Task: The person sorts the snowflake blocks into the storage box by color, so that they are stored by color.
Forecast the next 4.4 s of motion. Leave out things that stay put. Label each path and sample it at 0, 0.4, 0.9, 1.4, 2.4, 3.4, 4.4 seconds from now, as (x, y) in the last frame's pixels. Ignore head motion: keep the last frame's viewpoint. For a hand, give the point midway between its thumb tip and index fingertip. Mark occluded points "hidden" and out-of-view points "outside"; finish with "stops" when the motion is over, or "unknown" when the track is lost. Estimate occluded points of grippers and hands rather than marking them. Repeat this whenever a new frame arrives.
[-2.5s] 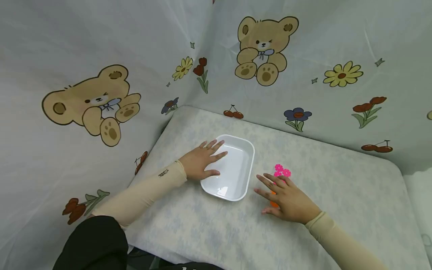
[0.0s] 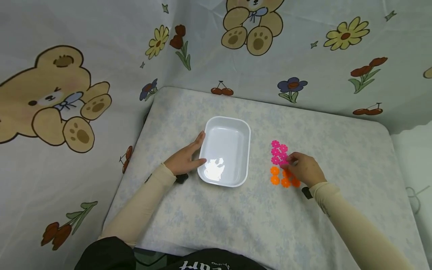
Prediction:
pink snowflake block: (283, 164) (283, 162) (279, 160) (272, 160) (261, 158) (255, 155) (253, 147)
right hand: (288, 166) (288, 162) (282, 160) (276, 158) (264, 157) (258, 153) (256, 145)

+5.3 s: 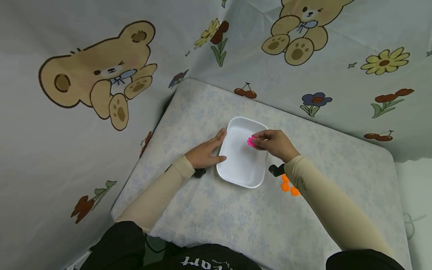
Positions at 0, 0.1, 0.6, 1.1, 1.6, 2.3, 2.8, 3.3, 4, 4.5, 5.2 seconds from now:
pink snowflake block: (251, 142) (248, 139) (235, 130) (231, 133) stops
right hand: (255, 141) (251, 139) (238, 128) (234, 132) (235, 131) (238, 134) (247, 134) (252, 135) (262, 137) (268, 139) (281, 143)

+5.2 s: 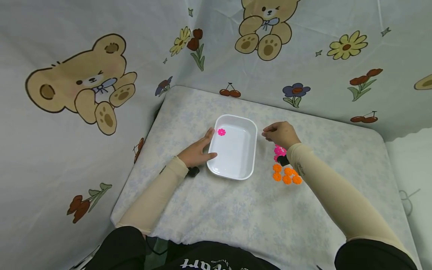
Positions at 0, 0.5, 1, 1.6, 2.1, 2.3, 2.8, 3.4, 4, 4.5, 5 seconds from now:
pink snowflake block: (286, 155) (286, 155) (286, 155) (286, 155) (285, 155) (285, 155) (284, 156) (284, 155) (283, 148) (273, 136) (237, 128)
right hand: (266, 134) (276, 140) (285, 146) (290, 154) (291, 155) (291, 155) (291, 155) (289, 158) (288, 147) (276, 134) (239, 128)

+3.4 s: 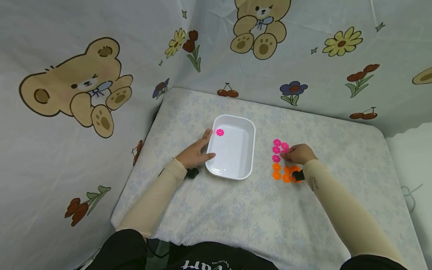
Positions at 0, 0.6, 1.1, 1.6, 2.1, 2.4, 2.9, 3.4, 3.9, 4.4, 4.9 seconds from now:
pink snowflake block: (283, 154) (282, 147) (271, 135) (234, 128) (219, 136) (216, 139) (217, 141) stops
right hand: (288, 156) (287, 146) (274, 133) (237, 128) (221, 135) (219, 139) (220, 141) (220, 141) (226, 134) (256, 128) (287, 140)

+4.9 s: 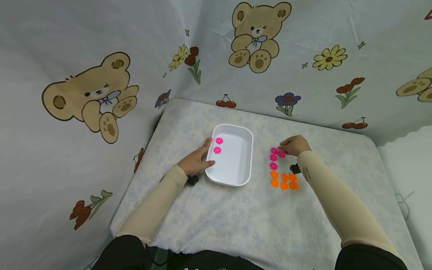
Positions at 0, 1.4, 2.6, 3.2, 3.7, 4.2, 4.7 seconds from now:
pink snowflake block: (281, 154) (281, 153) (279, 152) (268, 151) (261, 150) (259, 148) (260, 145)
right hand: (283, 148) (285, 153) (282, 150) (272, 149) (265, 148) (262, 146) (263, 143)

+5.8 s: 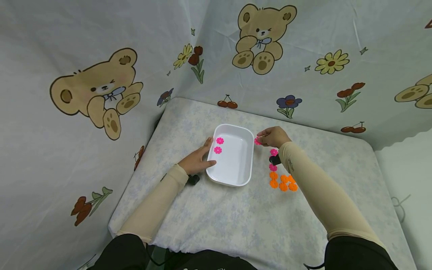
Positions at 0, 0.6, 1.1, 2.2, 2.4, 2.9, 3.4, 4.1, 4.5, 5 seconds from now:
pink snowflake block: (258, 141) (250, 140) (237, 139) (218, 146) stops
right hand: (260, 139) (252, 138) (238, 139) (220, 144) (220, 144) (223, 143) (232, 140) (245, 140) (252, 139) (261, 142)

